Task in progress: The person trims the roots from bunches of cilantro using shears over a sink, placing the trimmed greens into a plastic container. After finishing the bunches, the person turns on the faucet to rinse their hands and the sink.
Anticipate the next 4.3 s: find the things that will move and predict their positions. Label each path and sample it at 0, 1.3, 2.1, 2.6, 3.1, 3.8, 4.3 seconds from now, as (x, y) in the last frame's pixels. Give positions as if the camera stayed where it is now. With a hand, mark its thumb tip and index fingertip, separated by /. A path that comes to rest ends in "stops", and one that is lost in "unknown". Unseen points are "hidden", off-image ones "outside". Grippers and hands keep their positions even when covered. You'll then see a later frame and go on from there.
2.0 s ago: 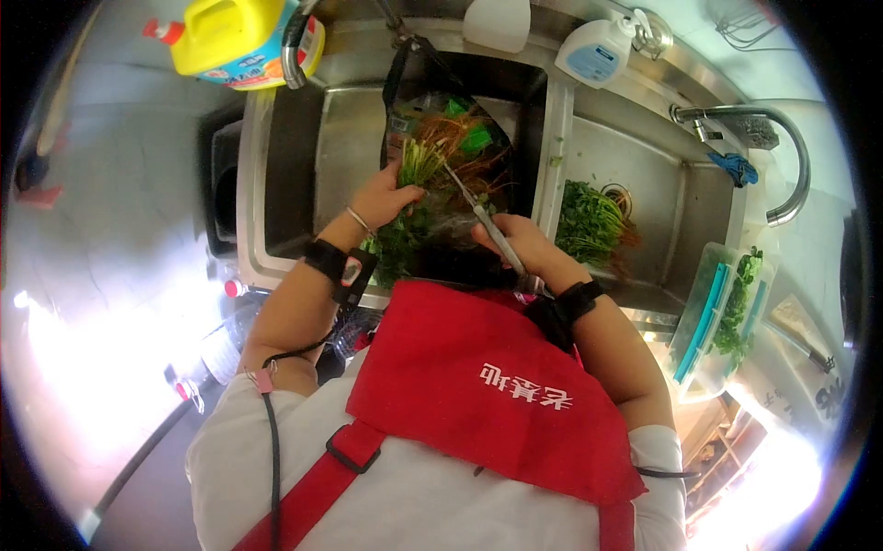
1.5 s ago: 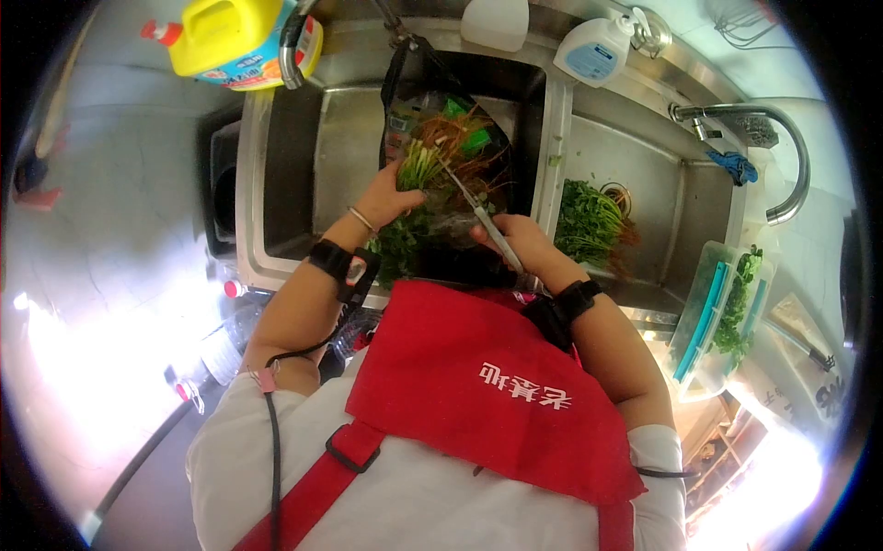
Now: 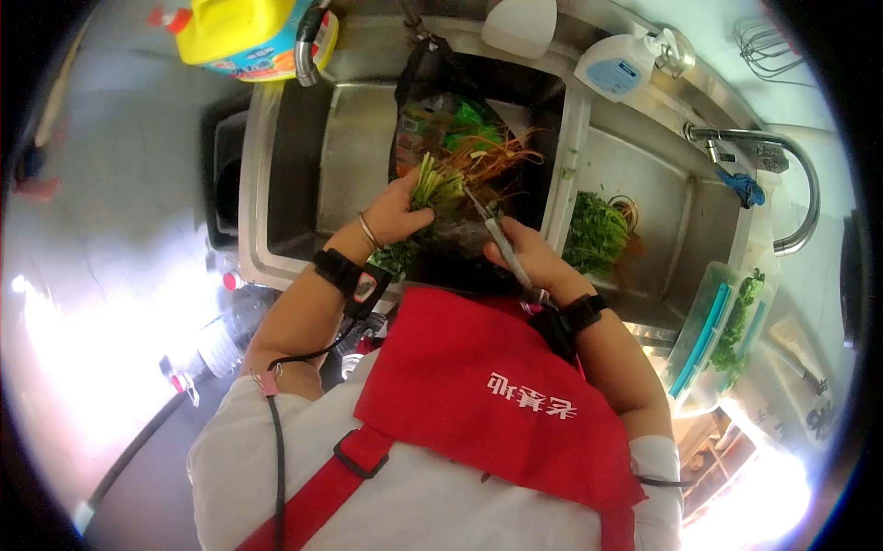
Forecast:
metal kitchen shears: (493, 225) (491, 221) (491, 222) (500, 224) (496, 222) (515, 214) (496, 225)
bunch of cilantro: (417, 214) (422, 207) (420, 209) (414, 209) (396, 201) (390, 190) (381, 190)
left hand: (431, 208)/(435, 166) (427, 181)/(435, 192) (426, 179)/(432, 195) (423, 201)/(412, 157) (420, 214)/(428, 170) (417, 195)/(408, 159) (408, 185)/(409, 161)
right hand: (482, 243)/(497, 235) (479, 232)/(497, 248) (479, 231)/(501, 259) (490, 242)/(514, 244) (488, 240)/(511, 239) (504, 229)/(525, 232) (488, 245)/(511, 246)

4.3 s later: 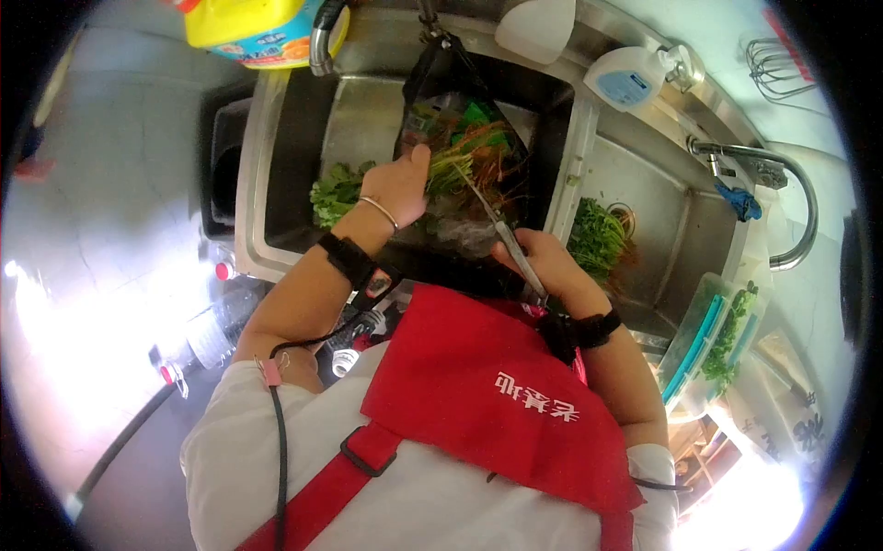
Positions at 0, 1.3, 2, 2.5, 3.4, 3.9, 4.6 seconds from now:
metal kitchen shears: (501, 227) (506, 224) (506, 223) (520, 225) (668, 329) (651, 356) hidden
bunch of cilantro: (386, 186) (381, 189) (393, 192) (374, 185) (637, 241) (714, 320) (705, 326)
left hand: (414, 183)/(416, 159) (407, 186)/(410, 173) (417, 208)/(424, 175) (390, 166)/(400, 148) (720, 301)/(722, 296) (754, 395)/(758, 377) (707, 417)/(722, 407)
right hand: (492, 247)/(514, 249) (497, 237)/(521, 259) (494, 232)/(515, 259) (512, 239)/(527, 256) (663, 337)/(651, 351) (656, 363)/(637, 356) (680, 385)/(682, 368)

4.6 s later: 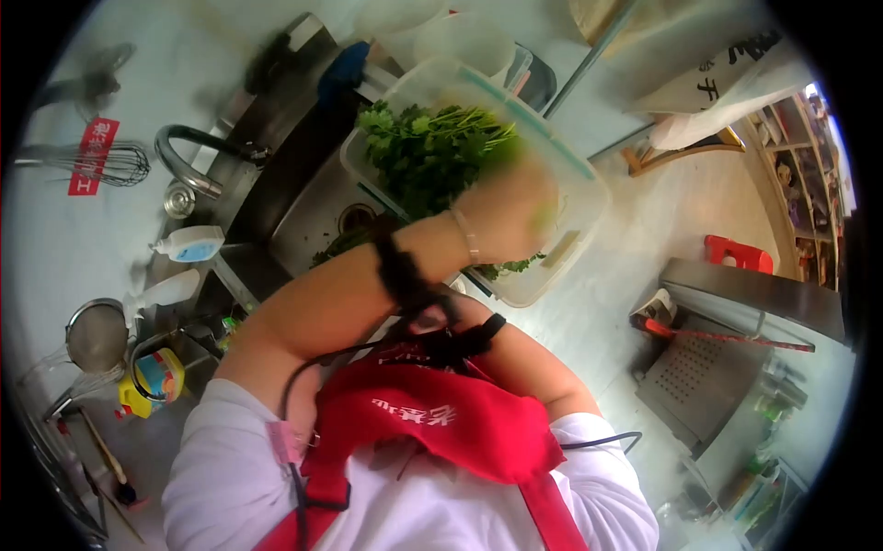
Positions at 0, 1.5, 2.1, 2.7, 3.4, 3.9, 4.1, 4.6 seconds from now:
metal kitchen shears: hidden (388, 268) (367, 273) (356, 292) (374, 286) (384, 283) (338, 289) (166, 385)
bunch of cilantro: (469, 158) (434, 150) stops
bunch of cilantro: hidden (355, 263) (350, 268) (314, 269) (285, 280) (194, 343) (164, 394) (190, 423)
left hand: (540, 232)/(547, 188) (363, 263)/(358, 238) (354, 262)/(344, 249) (315, 259)/(308, 251) (288, 271)/(288, 264) (179, 332)/(182, 318) (149, 387)/(152, 368) (188, 422)/(182, 405)
right hand: (392, 305)/(379, 291) (378, 285)/(401, 295) (359, 287)/(386, 291) (349, 306)/(383, 303) (376, 265)/(384, 263) (372, 278)/(389, 262) (330, 307)/(362, 282) (182, 406)/(175, 393)

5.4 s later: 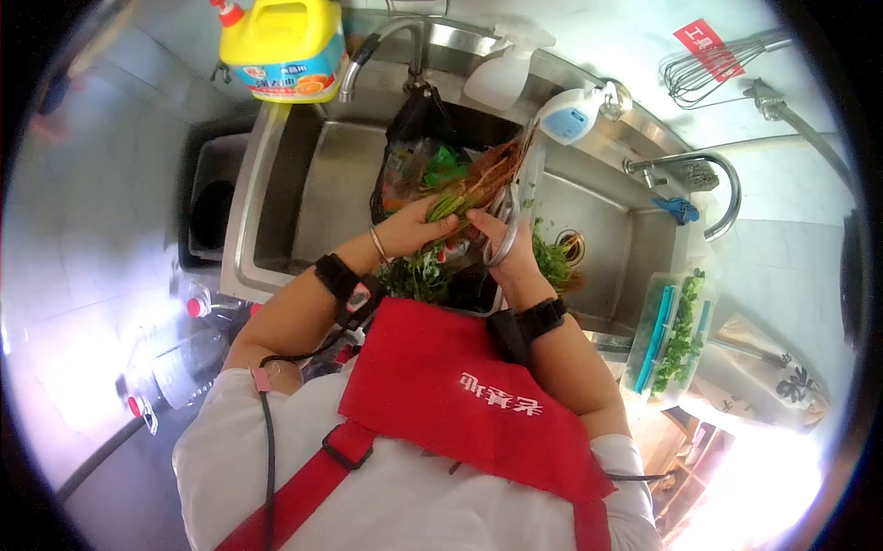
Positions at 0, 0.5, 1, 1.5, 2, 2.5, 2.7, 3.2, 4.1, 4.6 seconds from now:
metal kitchen shears: (510, 193) (504, 198) (527, 194) (515, 204) (509, 207) (511, 200) (493, 232) (477, 235) (459, 243) (451, 225)
bunch of cilantro: (437, 225) (442, 226) (443, 227) (448, 231) (447, 230) (420, 213) (407, 208) (414, 222) (400, 233) (385, 228)
left hand: (457, 218)/(464, 203) (462, 213)/(472, 202) (459, 222)/(467, 206) (470, 227)/(467, 216) (467, 224)/(454, 204) (444, 206)/(439, 193) (428, 189)/(428, 183) (431, 192)/(437, 186) (426, 205)/(426, 211) (418, 201)/(411, 206)
right hand: (473, 206)/(478, 189) (472, 214)/(472, 201) (487, 206)/(491, 194) (482, 211)/(481, 197) (478, 210)/(481, 199) (493, 211)/(499, 217) (485, 250)/(495, 241) (466, 252)/(481, 246) (451, 248)/(470, 264) (440, 228)/(467, 253)

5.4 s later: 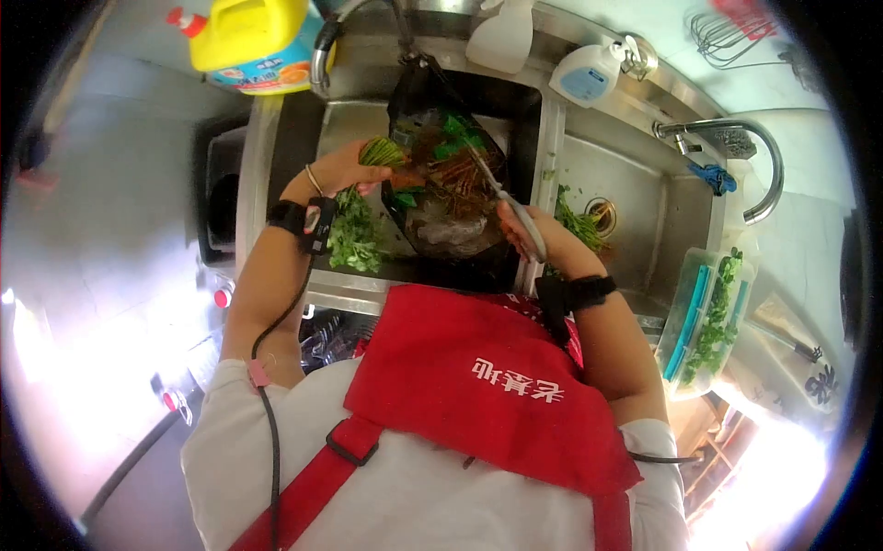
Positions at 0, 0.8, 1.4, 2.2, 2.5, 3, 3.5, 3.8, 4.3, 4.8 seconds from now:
metal kitchen shears: (502, 197) (625, 316) (620, 318) (655, 298) (653, 296) (657, 292) (655, 295) (644, 298) (664, 260) (681, 234)
bunch of cilantro: (364, 197) (730, 328) (725, 297) (720, 288) stops
bunch of cilantro: hidden hidden hidden (592, 245) (581, 237) (576, 247) (581, 254) (592, 255) (639, 262) (616, 255)
left hand: (392, 170)/(393, 162) (737, 342)/(744, 321) (717, 326)/(728, 304) (595, 210)/(594, 203) (588, 229)/(576, 215) (585, 262)/(577, 237) (589, 255)/(577, 228) (598, 245)/(581, 226) (652, 261)/(645, 247) (623, 230)/(627, 197)
right hand: (496, 199)/(507, 231) (631, 294)/(611, 307) (634, 304)/(611, 309) (651, 300)/(642, 319) (654, 298)/(639, 315) (657, 296)/(646, 316) (654, 298)/(640, 315) (637, 304)/(625, 314) (642, 260)/(639, 257) (637, 236)/(642, 225)

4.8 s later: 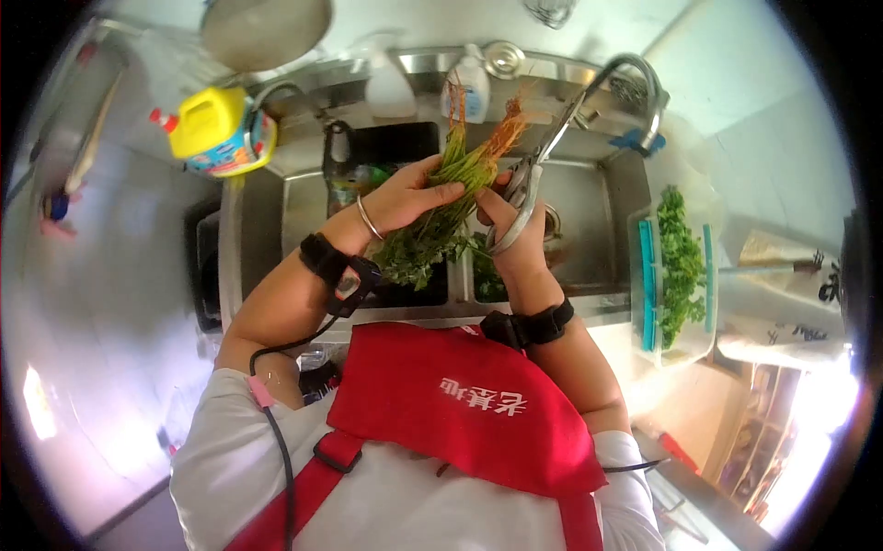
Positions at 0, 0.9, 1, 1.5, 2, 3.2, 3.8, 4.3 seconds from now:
metal kitchen shears: (533, 169) (384, 174) (389, 174) (401, 184) (394, 222) (404, 231) (403, 228) (409, 232)
bunch of cilantro: (446, 200) (326, 223) (331, 223) (328, 222) (329, 218) (347, 229) (333, 228) (330, 226)
left hand: (462, 184)/(471, 162) (342, 205)/(350, 197) (344, 204)/(348, 188) (343, 215)/(350, 213) (350, 213)/(346, 224) (367, 222)/(361, 230) (362, 228)/(365, 216) (359, 225)/(363, 210)
right hand: (482, 186)/(494, 179) (347, 200)/(359, 179) (352, 200)/(364, 183) (380, 207)/(396, 202) (384, 240)/(406, 232) (392, 239)/(423, 253) (385, 236)/(421, 247) (399, 242)/(435, 254)

